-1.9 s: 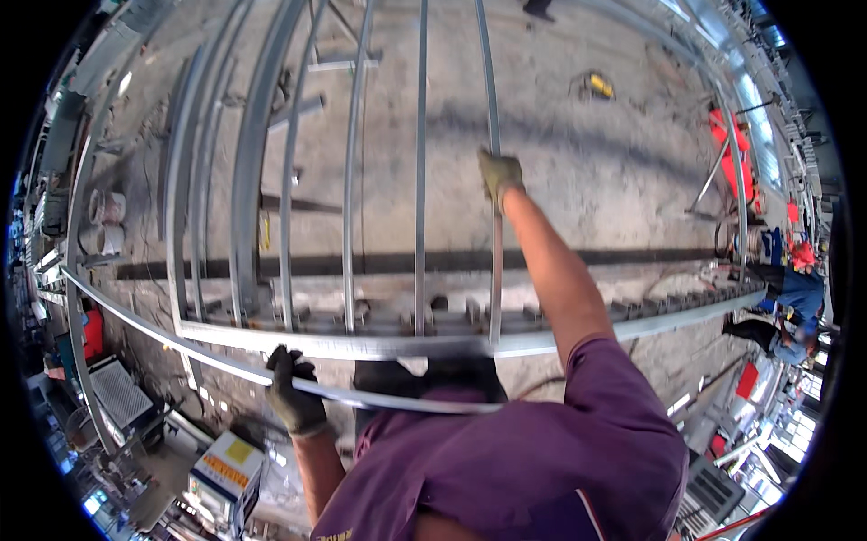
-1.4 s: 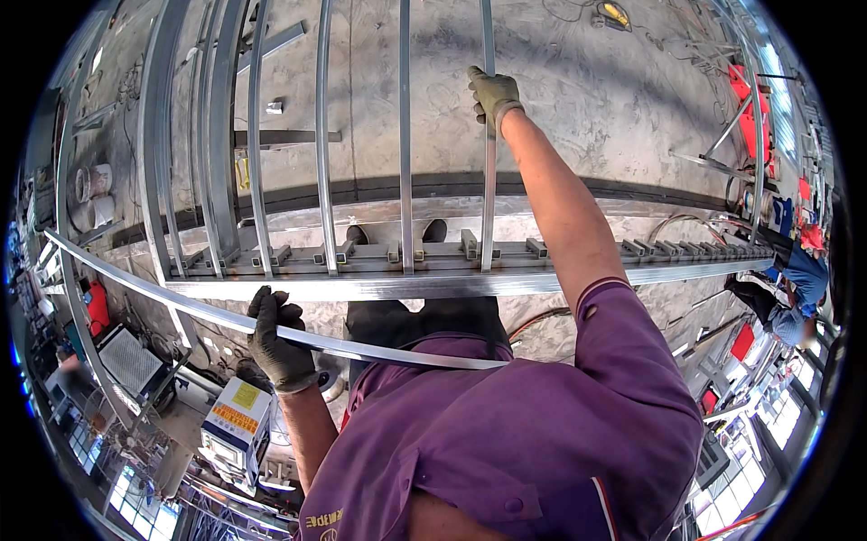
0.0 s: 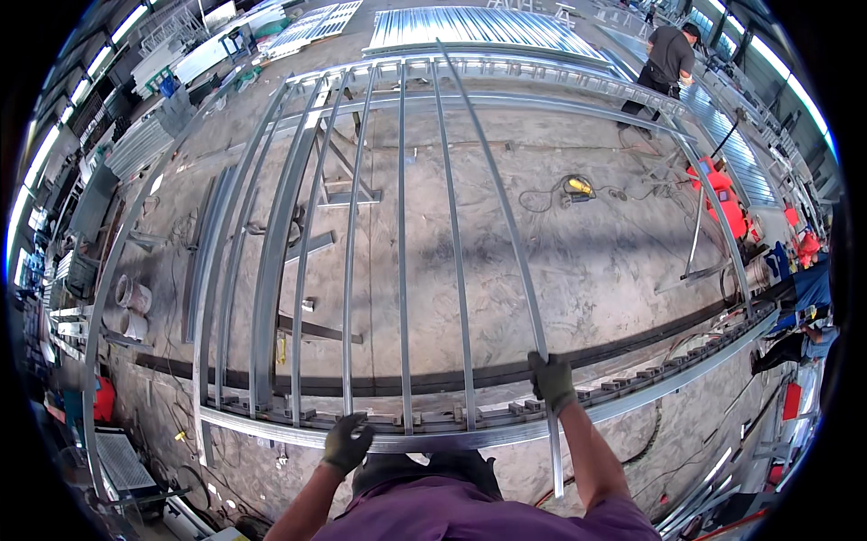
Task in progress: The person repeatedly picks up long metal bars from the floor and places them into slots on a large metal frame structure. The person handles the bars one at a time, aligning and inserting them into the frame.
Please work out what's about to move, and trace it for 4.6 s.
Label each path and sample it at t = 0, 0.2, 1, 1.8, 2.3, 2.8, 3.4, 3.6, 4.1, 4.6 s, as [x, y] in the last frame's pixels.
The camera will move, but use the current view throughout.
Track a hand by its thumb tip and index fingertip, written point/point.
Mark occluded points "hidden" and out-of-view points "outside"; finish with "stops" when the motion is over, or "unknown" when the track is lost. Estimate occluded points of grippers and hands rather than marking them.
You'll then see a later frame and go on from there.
long square metal bar: [512, 230] [518, 221] [513, 276] [529, 229] [454, 250] hidden hidden hidden hidden hidden
left hand: [372, 431]/[363, 419] [334, 479]/[331, 475] [340, 514]/[343, 517] [341, 535]/[343, 536] [308, 527]/[312, 528] outside outside [256, 539]/outside [191, 506]/[193, 507] [157, 468]/[156, 464]
right hand: [531, 352]/[532, 369] [525, 307]/[526, 324] [504, 287]/[505, 303] [527, 287]/[540, 291] [501, 359]/[509, 352] [254, 412]/[254, 403] [166, 423]/[168, 417] [185, 419]/[192, 418] [195, 397]/[201, 396] [214, 370]/[218, 372]

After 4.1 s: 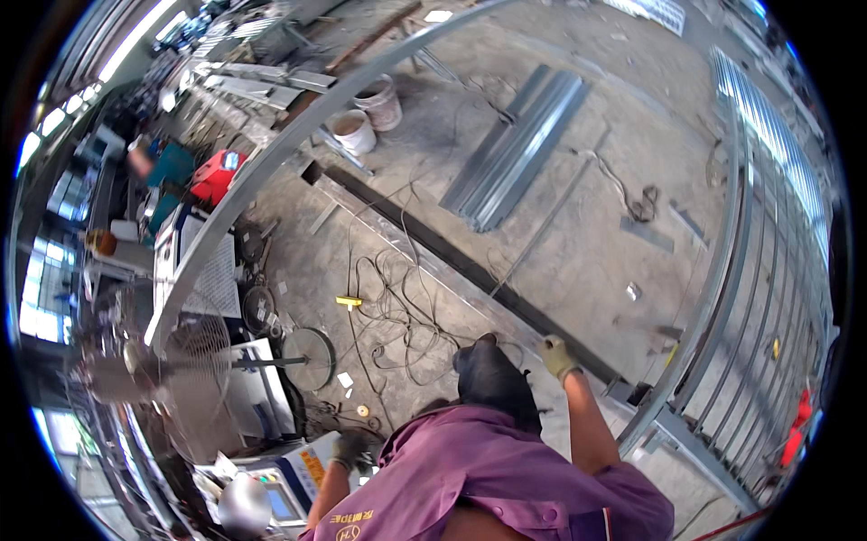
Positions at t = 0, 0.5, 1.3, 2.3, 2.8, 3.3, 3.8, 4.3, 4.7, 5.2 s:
long square metal bar: [553, 214] [553, 214] [553, 214] [560, 209] [546, 235] [541, 240] [544, 240] [556, 209] [572, 216] [540, 210]
left hand: [368, 441]/[365, 440] [336, 367]/[337, 358] [471, 221]/[471, 223] [486, 232]/[487, 234] [493, 235]/[494, 238] [490, 238]/[490, 241] [495, 236]/[494, 238] [490, 240]/[489, 242] [501, 257]/[498, 265] [526, 264]/[525, 276]
right hand: [542, 338]/[544, 338] [568, 312]/[568, 316] [503, 301]/[500, 309] [512, 278]/[514, 287] [513, 274]/[517, 281] [515, 269]/[517, 279] [523, 257]/[526, 267] [535, 238]/[529, 246] [532, 321]/[531, 329] [470, 384]/[468, 394]

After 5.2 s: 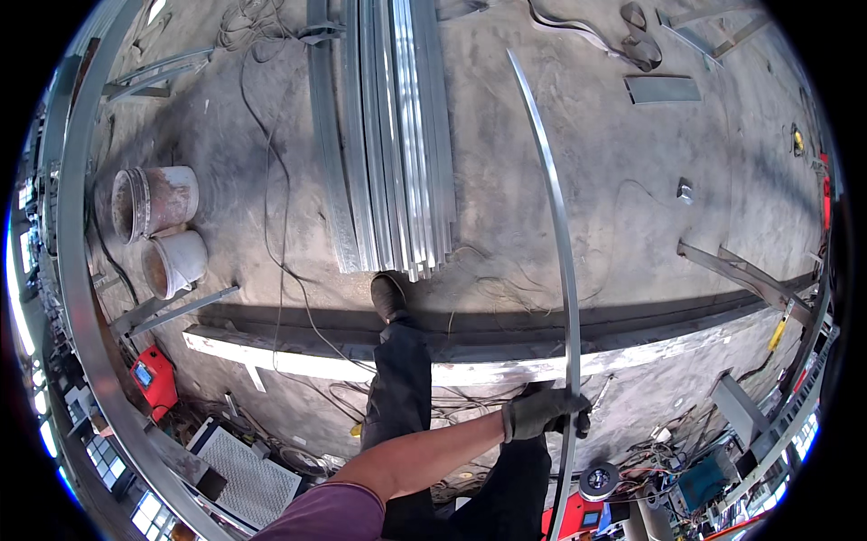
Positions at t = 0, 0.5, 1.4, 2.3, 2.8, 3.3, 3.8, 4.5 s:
long square metal bar: [566, 264] [499, 160] [438, 143] hidden hidden hidden hidden hidden
bundle of metal bars: hidden hidden hidden [434, 148] [434, 148] [432, 175] [429, 173] [444, 170]
left hand: [585, 391]/[589, 404] [534, 334]/[534, 313] [446, 303]/[439, 293] [413, 298]/[420, 298] [414, 265]/[420, 269] [423, 274]/[421, 272] [423, 260]/[429, 286] [438, 247]/[435, 247]
right hand: [568, 495]/[571, 504] [548, 383]/[555, 397] [449, 250]/[459, 262] [451, 248]/[449, 261] [451, 254]/[451, 262] [446, 249]/[447, 253] [438, 248]/[435, 257] [457, 251]/[443, 256]

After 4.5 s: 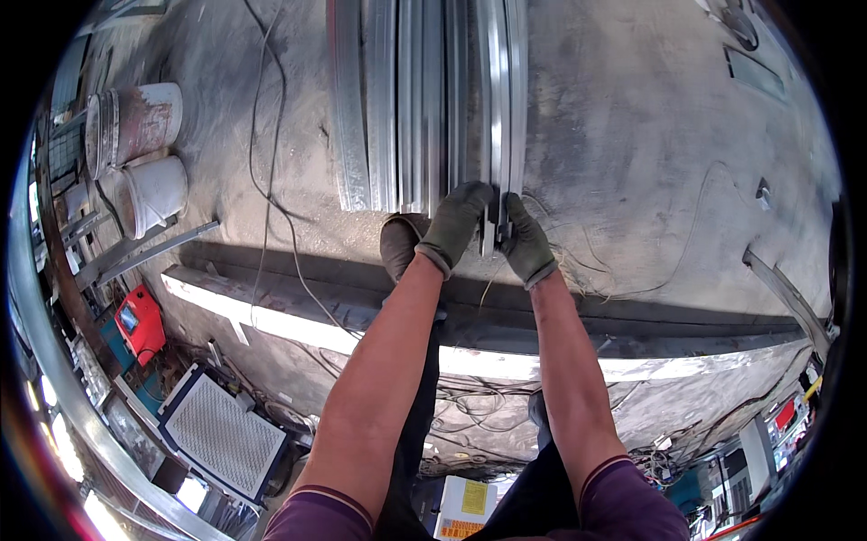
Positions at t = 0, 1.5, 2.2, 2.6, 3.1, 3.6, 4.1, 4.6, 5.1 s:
bundle of metal bars: [501, 88] [695, 149] [678, 529] [607, 424] [660, 429] [587, 459] outside outside outside
left hand: [489, 187]/[480, 187] outside outside [618, 386]/[592, 390] [594, 467]/[593, 439] [518, 447]/[540, 426] unknown
right hand: [513, 198]/[490, 201] [652, 519]/[638, 447] outside outside outside outside outside outside outside

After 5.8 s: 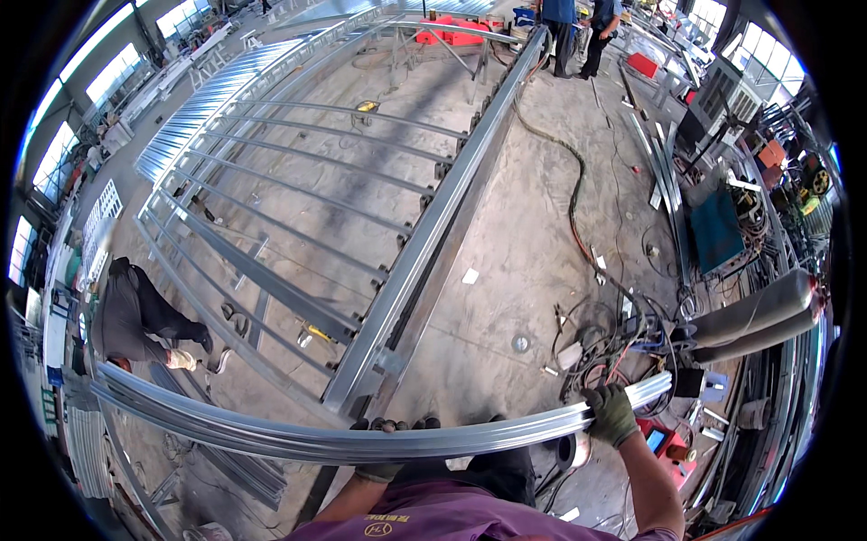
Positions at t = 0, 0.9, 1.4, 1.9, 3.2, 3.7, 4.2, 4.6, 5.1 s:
bundle of metal bars: [373, 445] [443, 258] [453, 169] [450, 136] [428, 131] [424, 132] [424, 132] [423, 133] [434, 134]
long square metal bar: hidden hidden hidden hidden [421, 103] [414, 88] [397, 63] [386, 71] [397, 82]
left hand: [362, 422]/[378, 428] [492, 248]/[502, 243] [503, 175]/[505, 173] [456, 155]/[461, 142] [453, 126]/[433, 126] [447, 104]/[452, 105] [424, 95]/[409, 96] [439, 132]/[438, 140] [439, 132]/[438, 138]
right hand: [589, 420]/[585, 394] [629, 253]/[624, 228] [623, 189]/[606, 168] [589, 135]/[569, 128] [533, 114]/[540, 120] [552, 107]/[549, 107] [476, 95]/[481, 97] [458, 101]/[465, 101] [455, 110]/[465, 112]

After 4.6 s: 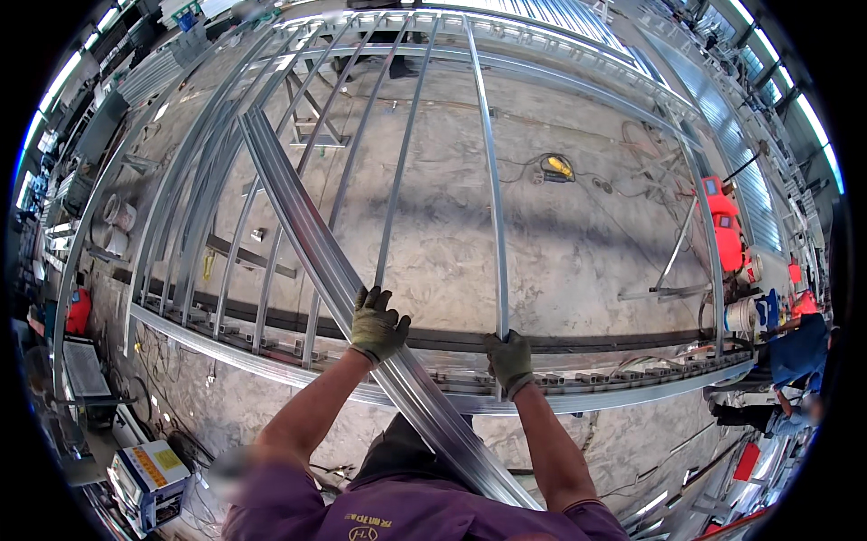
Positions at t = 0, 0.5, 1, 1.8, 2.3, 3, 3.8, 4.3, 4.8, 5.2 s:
bundle of metal bars: [355, 308] [353, 328] [356, 336] [357, 330] [337, 311] [337, 311] [337, 312] [360, 337] stops
long square metal bar: [493, 183] [477, 214] [451, 246] [458, 158] stops
long square metal bar: hidden hidden hidden [372, 334] [375, 254] [540, 192] [515, 185] [512, 250] [503, 256] [507, 261]
left hand: [407, 322]/[395, 324] [394, 326]/[386, 326] [390, 332]/[385, 335] [391, 329]/[390, 312] [429, 322]/[432, 331] [392, 274]/[373, 245] [359, 294]/[348, 283] stops
right hand: [487, 334]/[493, 345] [462, 335]/[466, 351] [428, 335]/[437, 346] [453, 444]/[462, 451] [473, 445]/[481, 442] [526, 372]/[530, 384] [497, 321]/[500, 334] [491, 326]/[495, 343] [485, 324]/[496, 336] [489, 326]/[505, 333]

